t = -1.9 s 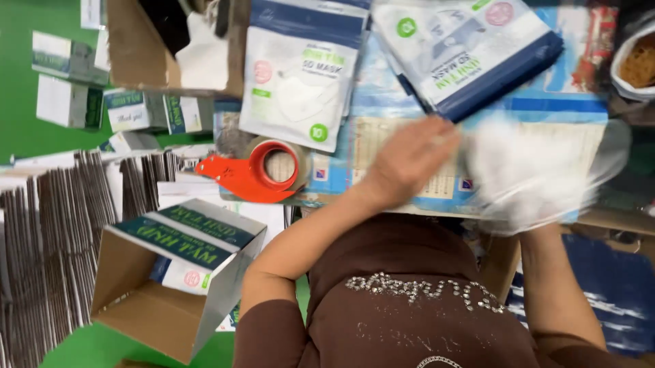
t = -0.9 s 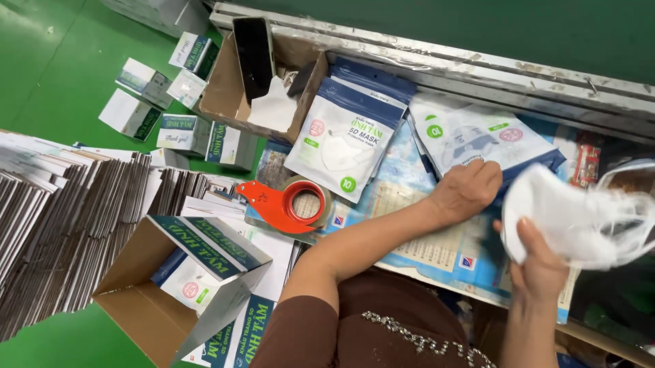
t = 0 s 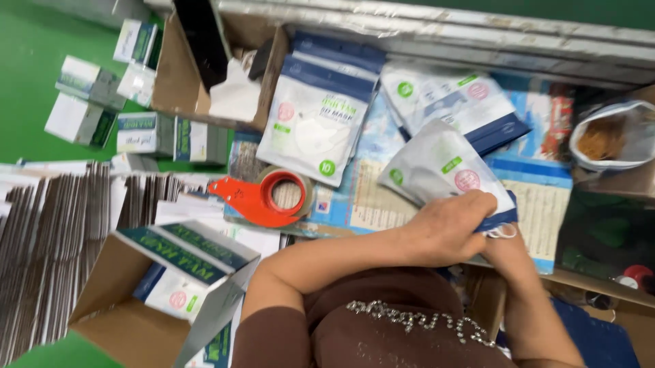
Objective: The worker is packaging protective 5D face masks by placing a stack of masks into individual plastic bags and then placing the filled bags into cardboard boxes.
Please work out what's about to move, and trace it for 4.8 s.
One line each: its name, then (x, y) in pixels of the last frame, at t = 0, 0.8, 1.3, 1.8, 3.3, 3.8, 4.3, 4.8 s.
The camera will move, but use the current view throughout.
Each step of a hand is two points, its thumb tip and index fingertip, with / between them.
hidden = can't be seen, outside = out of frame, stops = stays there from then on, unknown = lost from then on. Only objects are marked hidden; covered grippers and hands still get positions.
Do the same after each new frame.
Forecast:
white and blue plastic mask bag: (446, 174) (497, 226) (465, 224) (419, 226) hidden hidden hidden hidden
bunch of filled mask bags: (319, 112) (319, 112) (319, 112) (319, 112) (431, 236) (399, 185) (375, 178) (244, 251)
left hand: (485, 231)/(488, 203) (484, 229)/(480, 219) (469, 219)/(463, 211) (417, 206)/(407, 198) (377, 247)/(352, 168) (364, 202)/(375, 176) (333, 189)/(367, 171) (186, 284)/(187, 260)
right hand: (472, 227)/(482, 202) (492, 231)/(495, 225) (482, 235)/(485, 230) (444, 236)/(450, 236) (416, 254)/(441, 194) (443, 268)/(456, 174) (413, 257)/(411, 187) (437, 205)/(422, 181)

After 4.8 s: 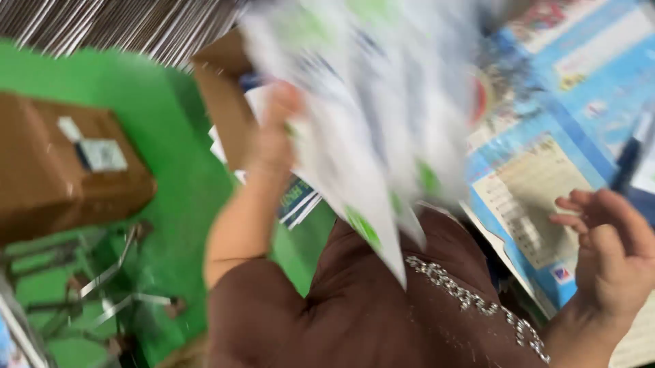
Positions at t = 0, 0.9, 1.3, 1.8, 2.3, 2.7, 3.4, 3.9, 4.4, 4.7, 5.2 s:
bunch of filled mask bags: (368, 112) (262, 94) (262, 98) (263, 102) stops
stack of white face masks: hidden hidden hidden hidden (550, 232) (566, 292) (541, 267) (591, 317) outside outside outside
left hand: (298, 95)/(305, 76) (257, 89)/(213, 48) unknown
right hand: (597, 235)/(605, 202) (525, 209)/(542, 179) unknown

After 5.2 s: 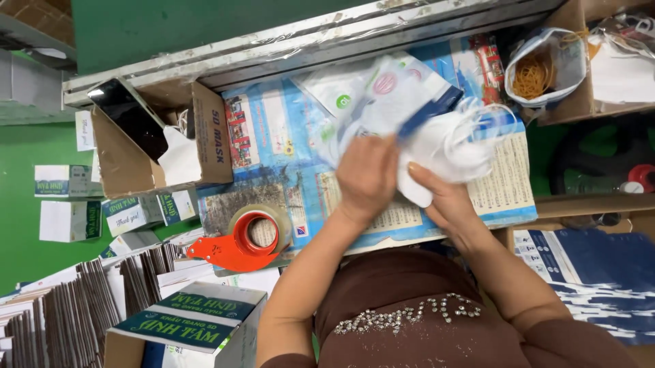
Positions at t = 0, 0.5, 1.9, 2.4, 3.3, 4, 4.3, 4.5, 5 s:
stack of white face masks: (450, 151) (437, 210) hidden hidden hidden hidden hidden hidden hidden
white and blue plastic mask bag: (389, 107) (372, 189) (376, 243) (339, 180) (205, 305) stops
small printed cardboard mask box: (189, 329) (189, 329) (189, 329) (189, 329) outside (208, 367) (212, 358) outside outside
left hand: (391, 144)/(390, 135) (417, 219)/(409, 202) (407, 202)/(399, 195) (331, 169)/(322, 150) (126, 331)/(128, 330) (239, 354)/(189, 355) (250, 361)/(207, 355) outside/(198, 362) (183, 350)/(184, 361)
right hand: (413, 164)/(414, 142) (410, 209)/(411, 182) (428, 225)/(431, 217) (456, 186)/(448, 200) (324, 311)/(315, 299) outside/(215, 361) (188, 276)/(186, 286) (207, 330)/(201, 331) (231, 332)/(216, 336)

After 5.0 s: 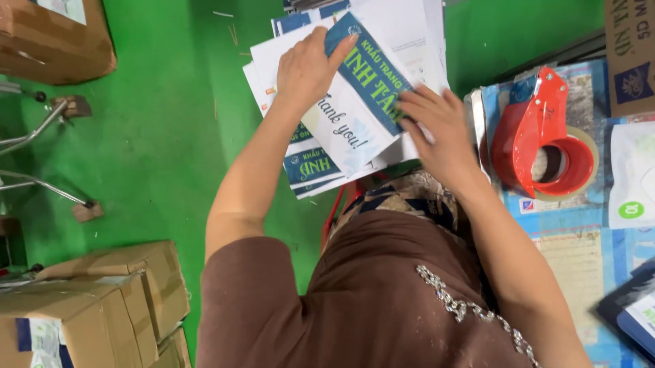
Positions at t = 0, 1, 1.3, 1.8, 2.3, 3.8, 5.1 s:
small printed cardboard mask box: (350, 97) (367, 121) (370, 121) (370, 121) (370, 121) (311, 97) hidden
red tape dispenser: (540, 138) (403, 92) (402, 105) (401, 108) (409, 126) (527, 94) (578, 77)
left hand: (356, 42)/(326, 37) (351, 60)/(344, 42) (336, 38)/(340, 36) (360, 58)/(369, 63) (314, 47)/(311, 59) (240, 75)/(257, 83) unknown
right hand: (407, 120)/(402, 101) (442, 116)/(443, 97) (427, 137)/(434, 120) (426, 144)/(436, 115) (415, 144)/(433, 107) (466, 146)/(503, 105) (641, 286)/outside

